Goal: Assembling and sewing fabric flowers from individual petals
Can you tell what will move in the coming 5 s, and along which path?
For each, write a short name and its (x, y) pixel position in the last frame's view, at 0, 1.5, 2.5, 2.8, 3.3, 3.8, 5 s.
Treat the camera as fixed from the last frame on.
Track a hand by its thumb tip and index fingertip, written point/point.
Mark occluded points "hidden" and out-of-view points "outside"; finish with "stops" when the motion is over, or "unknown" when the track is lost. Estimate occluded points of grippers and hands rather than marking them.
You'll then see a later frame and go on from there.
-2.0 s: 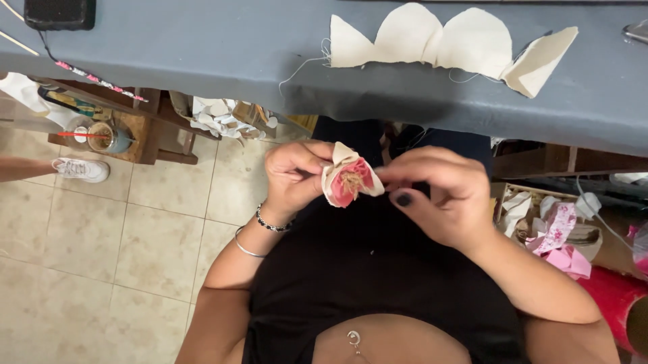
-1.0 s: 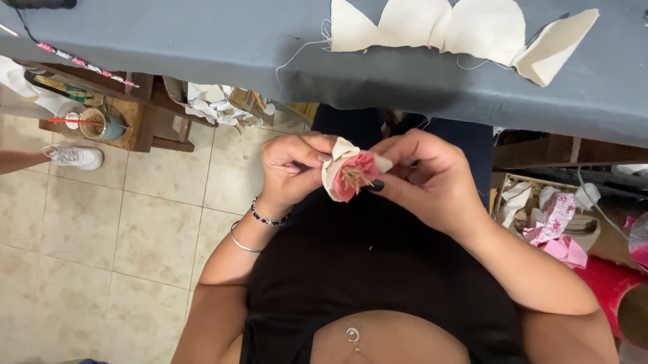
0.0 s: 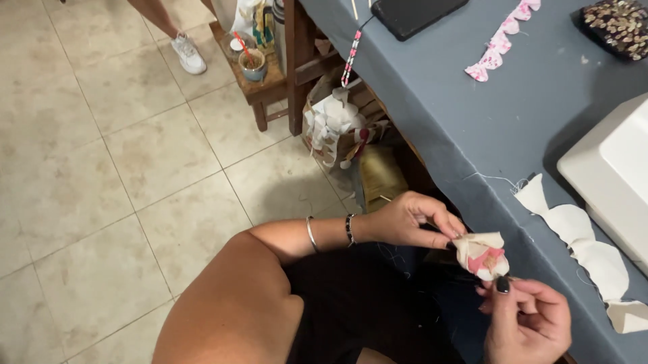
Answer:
cream and pink fabric flower on a stick: (481, 255) (466, 292) (469, 303) (471, 302) (473, 298) (483, 303) (483, 314)
left hand: (447, 246)/(452, 236) (445, 275)/(451, 271) (453, 287)/(455, 282) (453, 289)/(455, 284) (453, 286)/(458, 281) (461, 286)/(465, 281) (463, 298)/(467, 291)
right hand: (502, 275)/(514, 282) (515, 289)/(492, 279) (498, 287)/(486, 282) (494, 279)/(487, 280) (499, 286)/(492, 272) (519, 298)/(517, 304) (511, 303)/(501, 297)

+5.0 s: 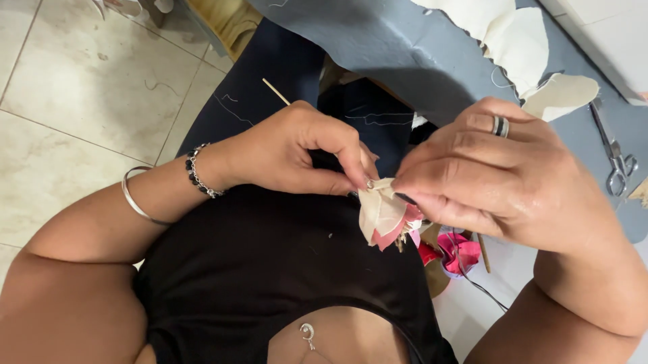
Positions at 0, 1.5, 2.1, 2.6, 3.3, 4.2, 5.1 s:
cream and pink fabric flower on a stick: (386, 214) (387, 221) (391, 205) (397, 206) (398, 208) (380, 178) (380, 139)
left hand: (359, 194)/(360, 184) (365, 201)/(368, 192) (367, 188)/(375, 173) (366, 183)/(379, 176) (367, 190)/(380, 179) (351, 170)/(364, 151) (349, 145)/(355, 128)
right hand: (414, 194)/(401, 184) (394, 197)/(399, 191) (392, 182)/(410, 198) (377, 175)/(388, 173) (409, 195)/(397, 174) (427, 157)/(421, 124) (388, 191)/(407, 176)

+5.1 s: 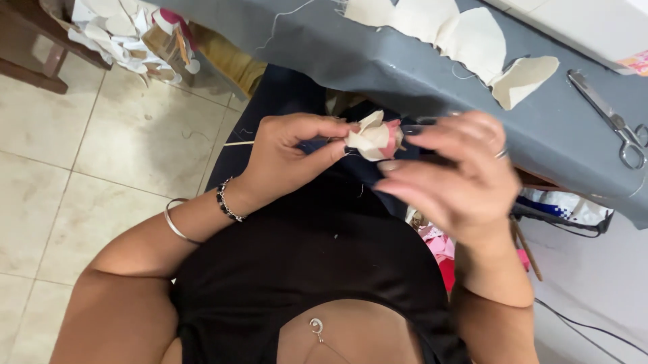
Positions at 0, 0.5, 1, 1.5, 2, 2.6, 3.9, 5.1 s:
cream and pink fabric flower on a stick: (374, 138) (366, 122) (366, 126) (342, 135) (347, 117) (342, 118) (331, 124) (335, 149)
left hand: (347, 147)/(349, 131) (344, 136)/(348, 127) (339, 140)/(343, 125) (319, 136)/(322, 120) (322, 128)/(321, 110) (321, 132)/(317, 111) (313, 137)/(307, 124) (319, 158)/(309, 148)
right hand: (382, 180)/(396, 163) (357, 134)/(348, 139) (353, 151)/(349, 152) (369, 162)/(391, 118) (341, 145)/(340, 144) (335, 149)/(341, 139) (326, 156)/(339, 147) (342, 142)/(358, 136)

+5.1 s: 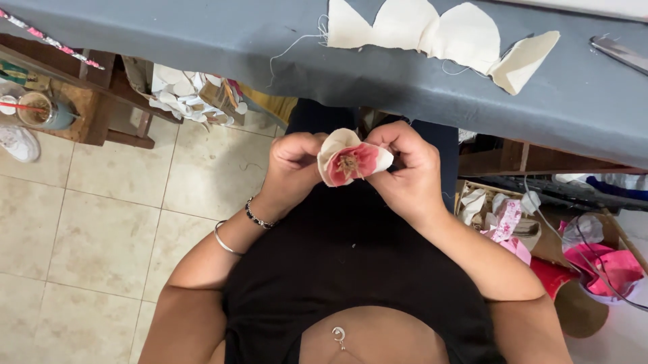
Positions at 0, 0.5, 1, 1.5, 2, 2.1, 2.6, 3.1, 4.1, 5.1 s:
cream and pink fabric flower on a stick: (350, 160) (351, 144) (352, 125) (348, 123) (349, 124) (350, 126) (345, 136) (347, 141) (335, 160) (332, 177)
left hand: (337, 170)/(328, 162) (336, 161)/(329, 150) (338, 145)/(333, 131) (335, 144)/(333, 131) (336, 146)/(332, 134) (335, 145)/(331, 134) (333, 150)/(326, 136) (334, 154)/(326, 132) (326, 167)/(317, 151) (322, 180)/(313, 173)
right hand: (354, 152)/(368, 144) (351, 161)/(371, 137) (369, 149)/(362, 157) (368, 140)/(356, 150) (366, 147)/(354, 156) (367, 151)/(356, 158) (343, 167)/(357, 148) (352, 175)/(357, 169) (335, 167)/(339, 159) (337, 166)/(349, 161)

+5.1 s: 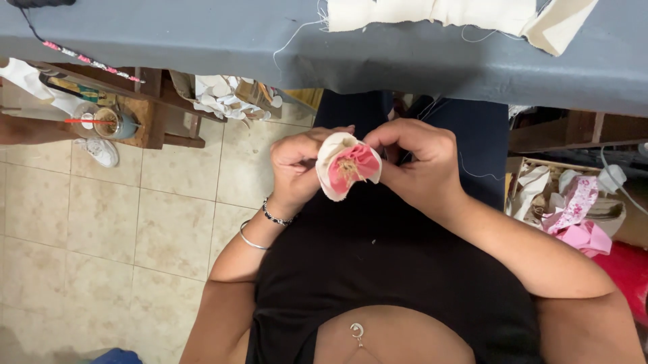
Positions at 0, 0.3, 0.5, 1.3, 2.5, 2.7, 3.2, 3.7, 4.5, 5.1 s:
cream and pink fabric flower on a stick: (347, 166) (352, 163) (351, 165) (340, 150) (339, 129) (340, 128) (356, 125) (256, 140) (311, 155) (352, 150)
left hand: (338, 170)/(330, 163) (339, 171)/(332, 168) (340, 174)/(331, 169) (329, 154)/(323, 142) (326, 141)/(315, 129) (328, 138)/(318, 125) (344, 140)/(333, 129) (256, 147)/(254, 132) (286, 146)/(284, 145) (329, 149)/(336, 147)
right hand: (351, 155)/(363, 148) (355, 159)/(368, 151) (355, 161)/(368, 153) (352, 167)/(365, 125) (350, 144)/(355, 150) (352, 143)/(356, 153) (363, 133)/(370, 113) (453, 31)/(442, 21) outside unknown

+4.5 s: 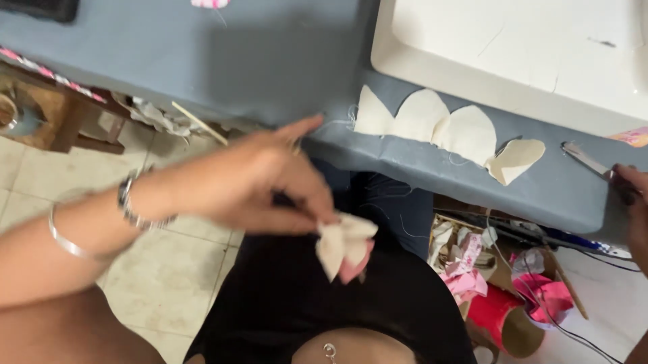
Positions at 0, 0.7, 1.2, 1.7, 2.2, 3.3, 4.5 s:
cream and pink fabric flower on a stick: (345, 247) (365, 235) (382, 230) (340, 254) (381, 254) (353, 281) (177, 263)
strip of cream fabric petals: (446, 128) (446, 128) (446, 128) (446, 128) (446, 128) (463, 133) (435, 133)
metal scissors: (611, 176) (564, 207) (512, 242) (318, 160) (477, 195) (387, 212) (618, 237)
left hand: (319, 232)/(320, 234) (343, 230)/(350, 230) (362, 227)/(365, 221) (319, 246)/(319, 237) (355, 244)/(360, 232) (336, 270)/(342, 259) (211, 249)/(211, 215)

